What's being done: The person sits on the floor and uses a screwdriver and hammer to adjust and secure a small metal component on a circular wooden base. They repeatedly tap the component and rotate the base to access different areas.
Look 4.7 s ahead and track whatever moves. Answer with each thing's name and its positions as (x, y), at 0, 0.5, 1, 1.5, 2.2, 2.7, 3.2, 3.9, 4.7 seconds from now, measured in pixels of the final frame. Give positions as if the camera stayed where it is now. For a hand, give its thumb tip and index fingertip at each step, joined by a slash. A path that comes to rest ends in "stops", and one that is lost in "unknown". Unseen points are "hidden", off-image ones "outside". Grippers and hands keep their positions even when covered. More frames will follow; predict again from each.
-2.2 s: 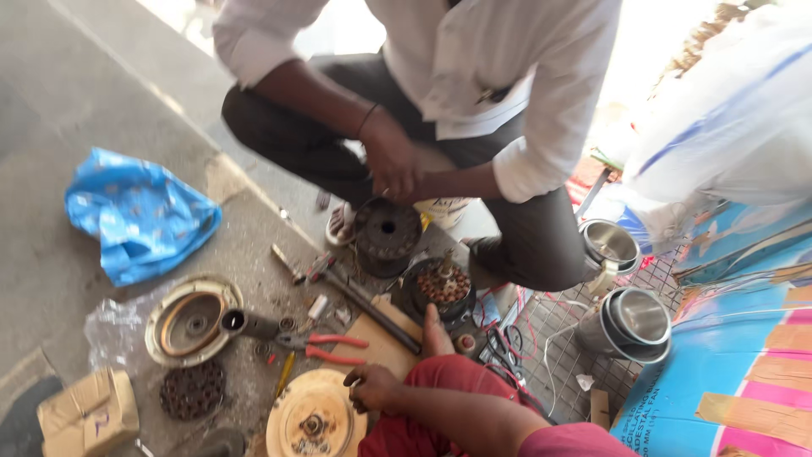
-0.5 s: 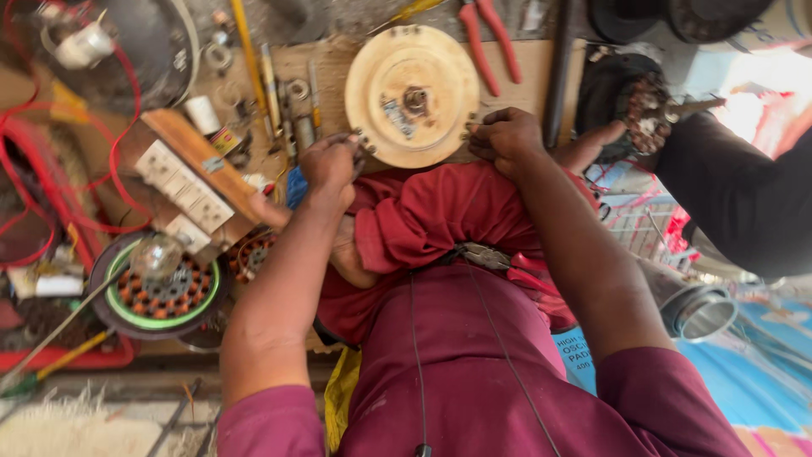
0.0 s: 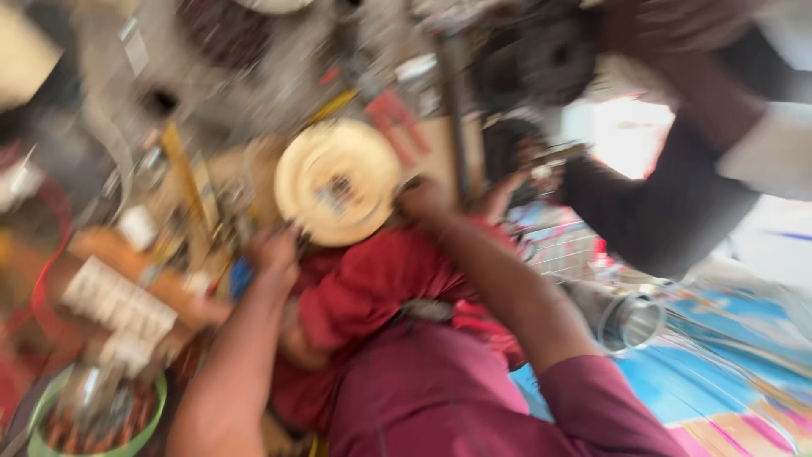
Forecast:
cream round fan motor housing: (337, 182) (341, 173) (341, 174) (349, 168) (353, 173) (352, 156) (388, 134) (358, 143) (358, 291)
long yellow screwdriver with green handle: hidden hidden hidden hidden hidden hidden outside outside (4, 328)
left hand: (299, 222)/(295, 216) (304, 210)/(295, 206) (305, 209)/(298, 211) (313, 205)/(304, 207) (318, 216)/(315, 220) (311, 215)/(302, 211) (92, 407)/(95, 398) (96, 398)/(101, 399) (389, 343)/(400, 334)
right hand: (395, 199)/(402, 192) (397, 184)/(405, 178) (399, 184)/(406, 179) (403, 183)/(409, 185) (404, 186)/(412, 191) (409, 176)/(420, 178) (430, 164)/(453, 163) (400, 150)/(413, 149) outside/(82, 141)

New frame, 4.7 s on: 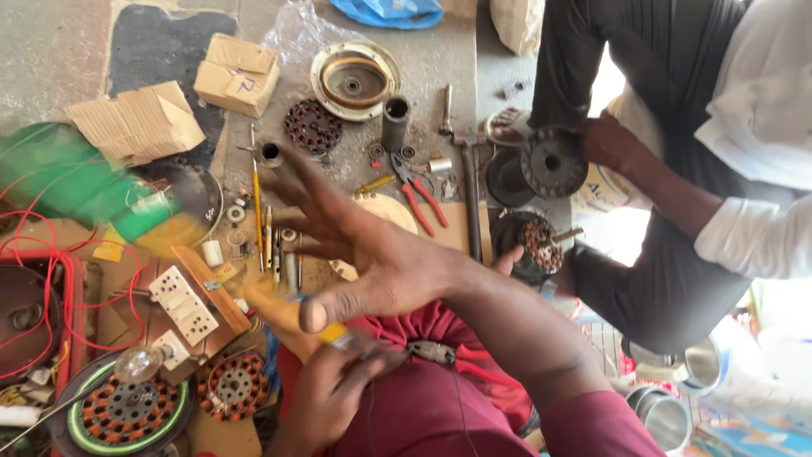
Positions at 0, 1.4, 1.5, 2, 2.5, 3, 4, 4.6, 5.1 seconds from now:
cream round fan motor housing: (384, 222) (342, 219) (343, 219) (345, 220) (345, 221) (353, 217) (355, 211) (355, 224) (304, 214)
long yellow screwdriver with green handle: (190, 251) (386, 138) (390, 140) (383, 138) (378, 135) (382, 115) (386, 113) (388, 136) (417, 223)
left hand: (381, 352)/(390, 345) (370, 256)/(340, 225) (370, 256)/(341, 225) (371, 256)/(341, 225) (370, 256)/(340, 226) (368, 254)/(338, 223) (368, 250)/(337, 220) (354, 251)/(327, 255) (314, 235)/(280, 203)
right hand: (328, 308)/(307, 155) (436, 154)/(453, 112) (438, 157)/(455, 117) (428, 161)/(444, 121) (432, 154)/(441, 110) (426, 140)/(432, 101) (425, 139)/(429, 102) (419, 157)/(418, 126) (460, 252)/(456, 233)

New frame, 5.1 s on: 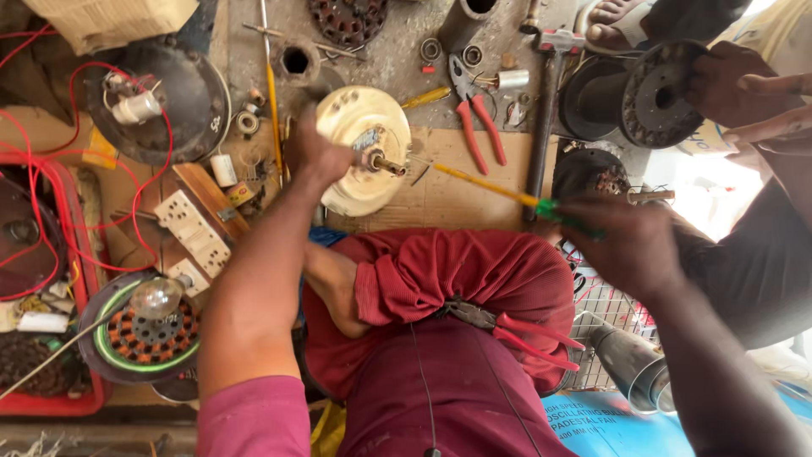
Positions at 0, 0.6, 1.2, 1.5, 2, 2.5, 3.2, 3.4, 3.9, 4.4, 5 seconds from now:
cream round fan motor housing: (360, 150) (375, 138) (376, 131) (379, 132) (377, 131) (383, 134) (435, 167) (447, 155) (392, 152) (392, 143) (391, 142)
long yellow screwdriver with green handle: (520, 198) (490, 244) (491, 238) (487, 244) (490, 242) (488, 250) (538, 249) (540, 247) (518, 254) (502, 248) (503, 247)
left hand: (366, 160)/(325, 112) (379, 144)/(350, 83) (366, 128)/(349, 71) (365, 126)/(348, 73) (370, 126)/(354, 70) (370, 121)/(356, 82) (422, 203)/(402, 153) (435, 183)/(416, 138) (388, 164)/(369, 114) (370, 137)/(361, 80) (368, 137)/(358, 81)
right hand: (560, 225)/(561, 200) (514, 282)/(511, 258) (520, 272)/(524, 253) (517, 278)/(510, 271) (513, 279)/(511, 260) (523, 279)/(512, 278) (575, 304)/(569, 280) (573, 304)/(570, 281) (546, 300)/(548, 278) (530, 294)/(529, 276) (531, 294)/(531, 276)

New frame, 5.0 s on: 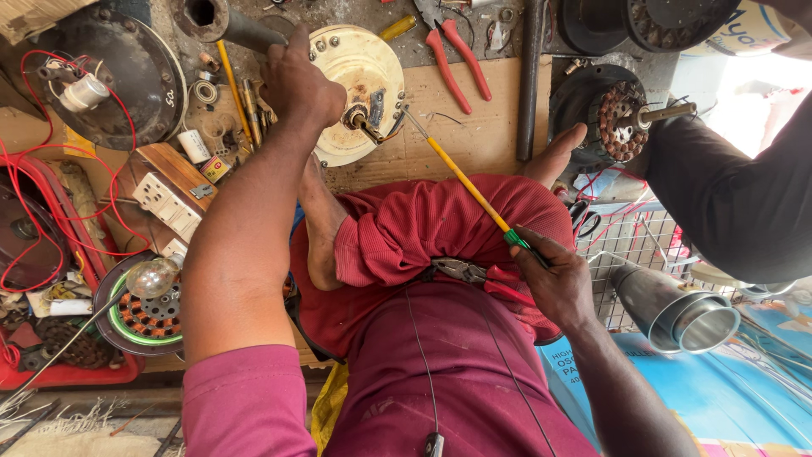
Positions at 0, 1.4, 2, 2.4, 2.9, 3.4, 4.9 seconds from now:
cream round fan motor housing: (349, 95) (344, 93) (345, 95) (346, 93) (346, 100) (347, 96) (374, 81)
long yellow screwdriver with green handle: (482, 201) (481, 194) (489, 191) (484, 198) (487, 202) (476, 197) (561, 194)
left hand: (321, 94)/(296, 28) (327, 94)/(298, 24) (329, 96)/(299, 26) (328, 97)/(300, 25) (336, 91)/(304, 21) (354, 101)/(309, 32) (386, 140)/(339, 79)
right hand: (515, 250)/(517, 229) (514, 221)/(517, 239) (516, 221)/(523, 227) (518, 220)/(517, 238) (517, 216)/(510, 226) (530, 258)/(524, 231) (574, 299)/(572, 278)

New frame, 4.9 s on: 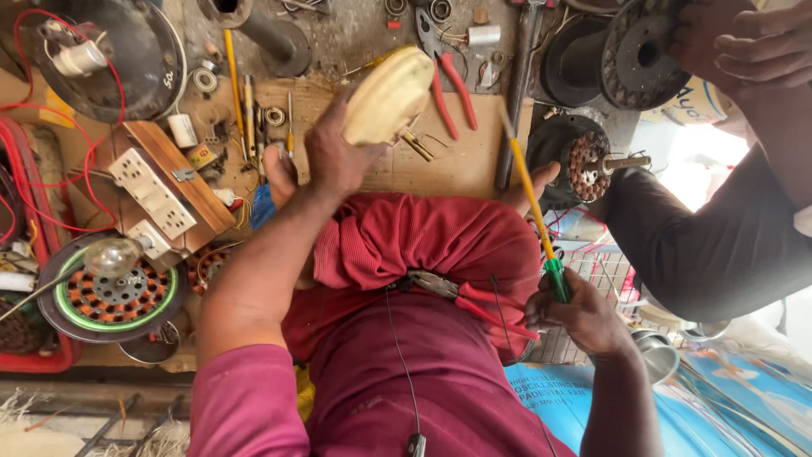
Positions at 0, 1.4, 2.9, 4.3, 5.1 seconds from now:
cream round fan motor housing: (387, 99) (346, 115) (346, 115) (345, 112) (345, 120)
long yellow screwdriver with green handle: (538, 218) (467, 222) (476, 211) (453, 218) (470, 215)
left hand: (389, 152)/(357, 92) (340, 114)/(329, 52) (338, 114)/(329, 48) (341, 113)/(327, 53) (337, 112)/(320, 53)
right hand: (544, 313)/(542, 295) (505, 264)/(499, 249) (499, 243)/(508, 242) (478, 258)/(482, 231) (501, 260)/(501, 237)

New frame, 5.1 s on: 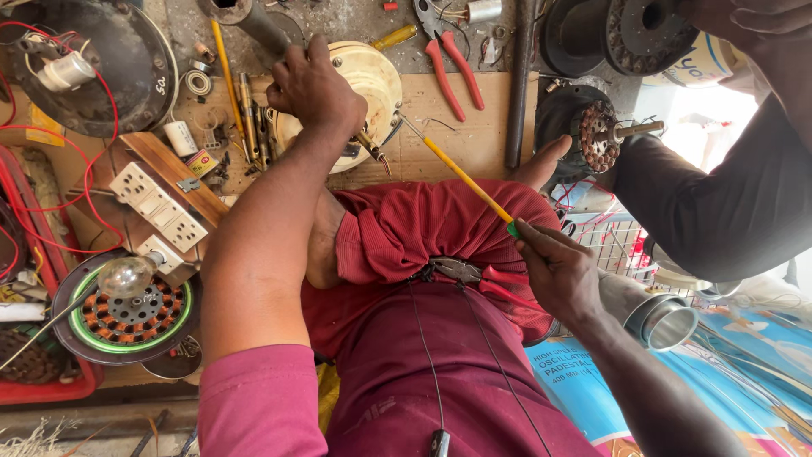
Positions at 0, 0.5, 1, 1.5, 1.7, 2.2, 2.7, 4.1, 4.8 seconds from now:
long yellow screwdriver with green handle: (487, 199) (492, 191) (480, 195) (472, 197) (467, 202) (488, 181) (488, 186) (479, 198) (478, 181)
right hand: (522, 243)/(521, 220) (530, 233)/(528, 209) (532, 259)/(525, 234) (512, 265)/(518, 256) (510, 281)/(507, 268) (536, 225)/(531, 195) (520, 234)/(520, 204) (519, 260)/(523, 254) (537, 246)/(512, 226)

